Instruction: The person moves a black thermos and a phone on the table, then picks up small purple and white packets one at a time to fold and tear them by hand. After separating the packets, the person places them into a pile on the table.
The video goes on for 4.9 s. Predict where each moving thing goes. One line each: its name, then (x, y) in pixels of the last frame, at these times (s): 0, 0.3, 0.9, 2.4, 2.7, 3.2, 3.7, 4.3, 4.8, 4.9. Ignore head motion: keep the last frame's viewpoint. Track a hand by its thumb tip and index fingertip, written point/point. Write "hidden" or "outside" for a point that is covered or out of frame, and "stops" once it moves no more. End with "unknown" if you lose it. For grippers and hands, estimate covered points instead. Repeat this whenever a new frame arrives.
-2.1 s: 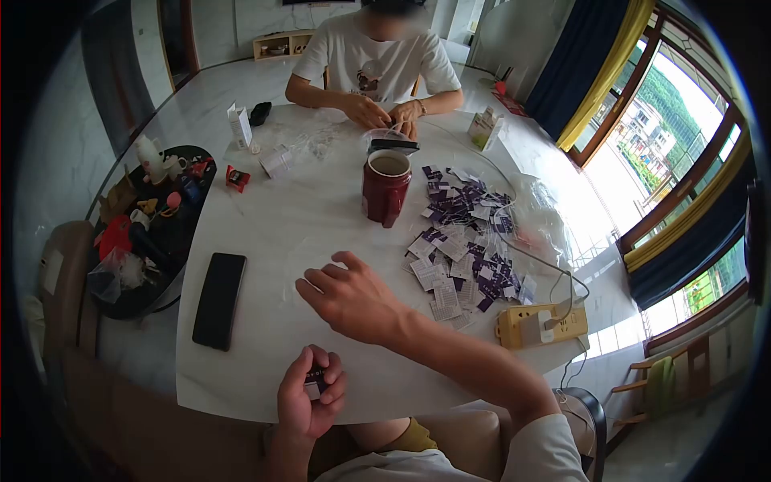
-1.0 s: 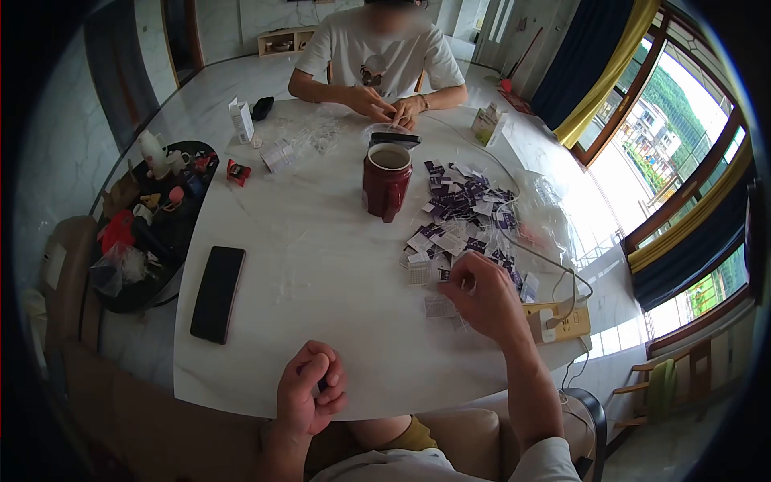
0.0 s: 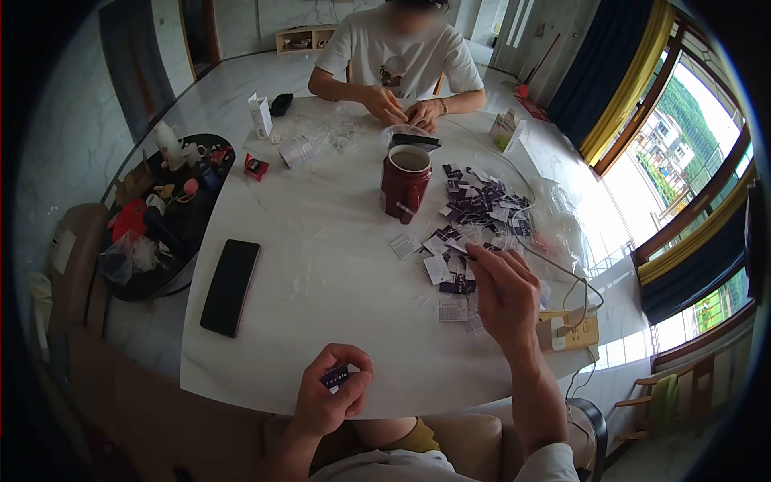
small stack of purple and white packets: (336, 378) (353, 367) (348, 358) (340, 372) (324, 371) (334, 374) (347, 373) (340, 375) (359, 381) (357, 380)
purple and white packet: (459, 245) (412, 292) (368, 338) (341, 369) hidden hidden hidden hidden hidden hidden
purple and white packet: hidden hidden hidden (382, 297) (386, 296) (390, 295) (356, 363) hidden hidden hidden
purple and white packet: (453, 310) (453, 310) (453, 310) (453, 310) (453, 310) (453, 310) (453, 310) (445, 309) (397, 357) (384, 369)
left hand: (363, 379)/(360, 359) (389, 362)/(378, 331) (373, 346)/(376, 315) (368, 356)/(359, 345) (343, 350)/(343, 347) (321, 340)/(336, 336) (336, 348)/(357, 337) (336, 350)/(348, 337) (351, 352)/(371, 351) (359, 358)/(372, 363)
right hand: (476, 267)/(473, 251) (430, 295)/(431, 287) (393, 336)/(380, 316) (410, 282)/(403, 283) (347, 277)/(340, 263) (403, 313)/(405, 305) (383, 358)/(379, 341) (470, 315)/(463, 307) (423, 356)/(420, 357) (411, 366)/(410, 365)

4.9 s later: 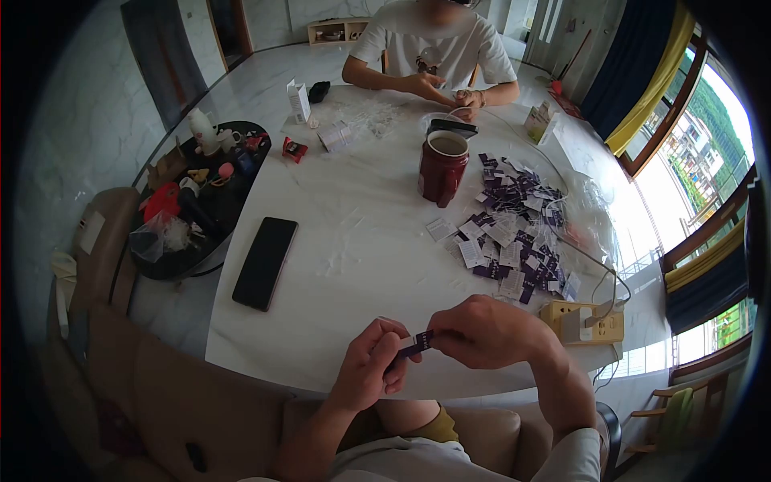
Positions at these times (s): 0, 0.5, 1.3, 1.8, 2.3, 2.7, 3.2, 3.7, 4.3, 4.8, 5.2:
small stack of purple and white packets: (387, 356) (379, 352) (366, 346) (363, 357) (366, 346) (369, 349) (384, 358) (395, 361) (382, 350) (374, 355) (374, 360)
purple and white packet: (416, 345) (404, 346) (362, 330) hidden hidden hidden hidden hidden hidden hidden hidden
purple and white packet: hidden hidden hidden hidden hidden (469, 254) (417, 322) (403, 347) (391, 333) (380, 349) hidden
left hand: (391, 334)/(404, 340) (399, 345)/(407, 337) (368, 334)/(366, 309) (345, 312)/(367, 317) (351, 316)/(369, 330) (352, 320)/(371, 332) (372, 319)/(392, 328) (388, 326)/(399, 336) (376, 319)/(401, 307) (364, 321)/(379, 333) (356, 318)/(372, 342)
right hand: (442, 344)/(440, 344) (428, 343)/(421, 337) (458, 284)/(459, 283) (365, 240)/(377, 233) (504, 275)/(490, 258) (488, 270)/(481, 258) (433, 310)/(419, 297) (416, 335)/(402, 321) (456, 269)/(455, 270) (461, 263)/(467, 254) (357, 275)/(350, 262)

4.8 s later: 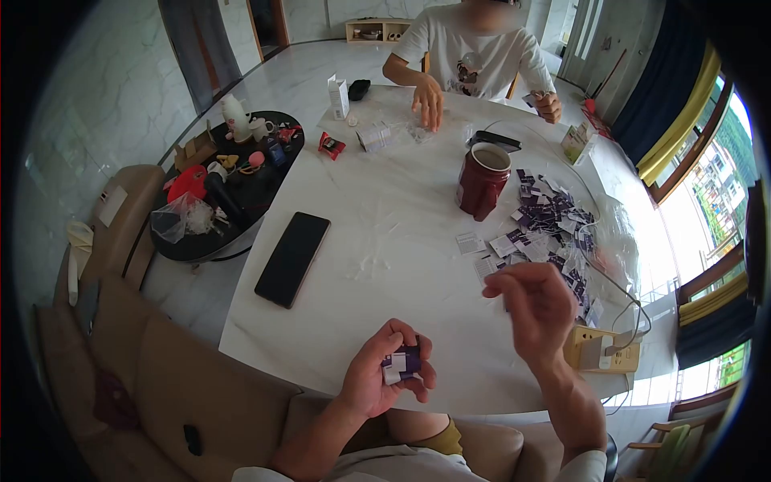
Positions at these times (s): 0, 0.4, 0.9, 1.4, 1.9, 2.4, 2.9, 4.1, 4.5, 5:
small stack of purple and white packets: (400, 366) (392, 371) (398, 367) (403, 368) (410, 375) (410, 399) (337, 367) (417, 152) stops
purple and white packet: (522, 301) (522, 301) (519, 292) (431, 354) (425, 356) (432, 382) (343, 369) hidden hidden hidden
left hand: (393, 331)/(406, 344) (385, 327)/(398, 353) (394, 330)/(415, 341) (394, 327)/(434, 328) (412, 335)/(442, 330) (434, 374)/(456, 372) (346, 325)/(347, 348) (414, 186)/(414, 166) (378, 301)/(389, 276) (437, 331)/(439, 299)
right hand: (500, 282)/(507, 275) (388, 282)/(383, 268) (533, 313)/(530, 298) (447, 345)/(430, 333) (447, 331)/(432, 319) (479, 284)/(474, 271) (436, 348)/(425, 333) (439, 352)/(431, 340) (471, 338)/(465, 330) (503, 275)/(502, 272)

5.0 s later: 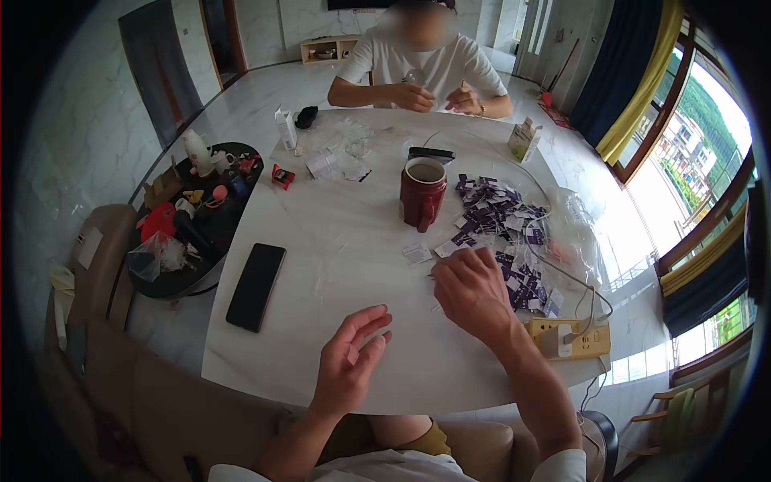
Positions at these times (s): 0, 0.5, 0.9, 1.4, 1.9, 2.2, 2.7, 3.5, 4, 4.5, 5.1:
purple and white packet: (435, 276) (383, 331) (388, 356) (383, 359) (387, 360) (377, 350) (365, 339) (338, 369) (340, 370) (340, 362) (344, 364)
pile of purple and white packets: (501, 237) (501, 237) (501, 237) (501, 237) (501, 237) (501, 237) (501, 237) (501, 237) (501, 237) (498, 250) (481, 252)
left hand: (381, 339)/(382, 310) (386, 338)/(390, 324) (386, 359)/(393, 351) (383, 361)/(389, 356) (386, 362)/(385, 347) (377, 355)/(379, 344) (365, 344)/(364, 328) (345, 368)/(333, 358) (350, 371)/(352, 355) (350, 367)/(357, 351) (353, 367)/(363, 351)
right hand: (444, 281)/(441, 278) (396, 330)/(392, 321) (409, 299)/(404, 304) (411, 293)/(406, 299) (399, 307)/(396, 323) (394, 330)/(386, 316) (392, 370)/(365, 357) (343, 312)/(331, 298) (459, 368)/(461, 353) (470, 296)/(507, 266) (430, 304)/(460, 274)

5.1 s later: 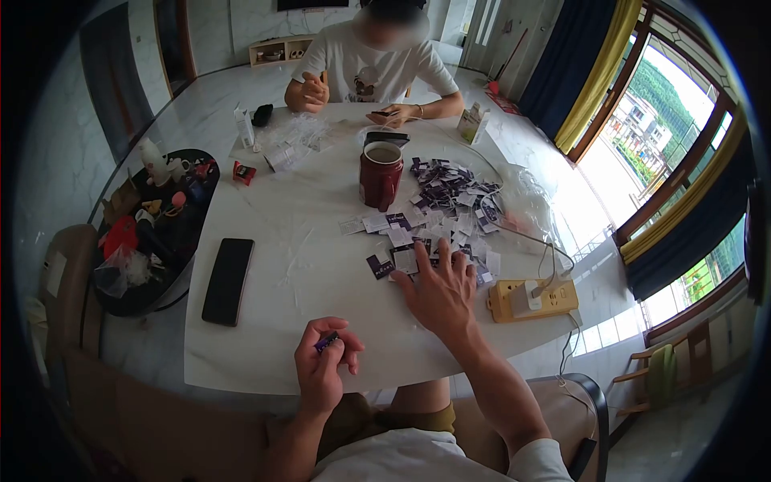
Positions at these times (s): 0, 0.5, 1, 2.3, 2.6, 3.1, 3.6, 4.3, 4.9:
purple and white packet: (326, 342) (325, 331) (316, 332) hidden hidden hidden (337, 330) hidden hidden
purple and white packet: hidden (422, 294) (422, 307) (379, 324) (378, 321) (380, 311) (367, 330) (347, 357) (340, 347)
purple and white packet: (381, 265) (381, 265) (381, 265) (381, 265) (381, 265) (381, 265) (381, 265) (367, 267) (355, 269)
left hand: (336, 343)/(343, 325) (336, 329)/(344, 319) (328, 331)/(331, 312) (393, 327)/(391, 303) (386, 326)/(385, 318) (377, 324)/(381, 315) (366, 328)/(368, 320) (337, 333)/(347, 325) (341, 341)/(349, 322)
right hand: (400, 276)/(424, 245) (437, 300)/(431, 282) (411, 331)/(419, 312) (393, 317)/(388, 311) (393, 318)/(388, 315) (432, 295)/(425, 300) (448, 278)/(436, 284) (324, 284)/(318, 279) (362, 280)/(355, 268)

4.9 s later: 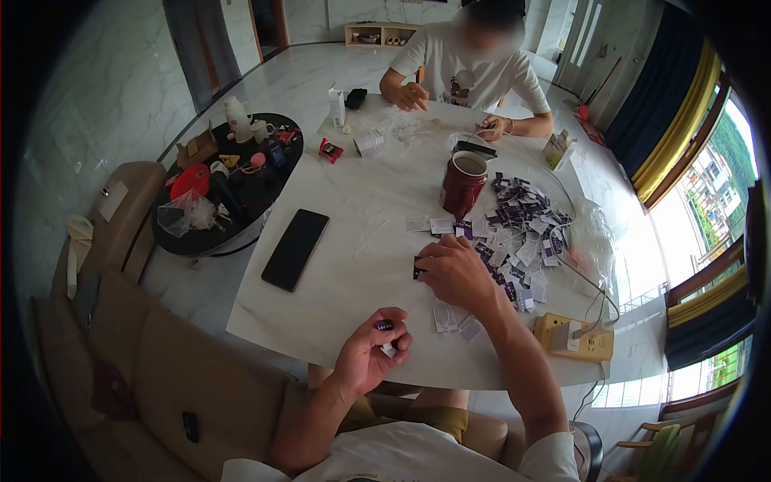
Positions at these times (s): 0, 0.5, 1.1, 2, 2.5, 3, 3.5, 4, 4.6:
purple and white packet: (420, 268) (420, 274) (395, 317) (364, 319) hidden hidden hidden hidden hidden
purple and white packet: hidden hidden (465, 251) (461, 250) (456, 265) (396, 329) (371, 320) (369, 330) (376, 330)
left hand: (390, 332)/(402, 316) (404, 319)/(392, 297) (403, 325)/(402, 291) (382, 305)/(390, 313) (379, 300)/(395, 307) (387, 308)/(410, 307) (362, 303)/(375, 298) (355, 294)/(370, 319) (370, 299)/(380, 317)
right hand: (424, 279)/(421, 267) (421, 277)/(425, 275) (448, 285)/(442, 287) (466, 255)/(465, 247) (460, 277)/(459, 272) (409, 323)/(399, 307) (453, 283)/(450, 276) (406, 273)/(403, 258) (465, 337)/(464, 314)

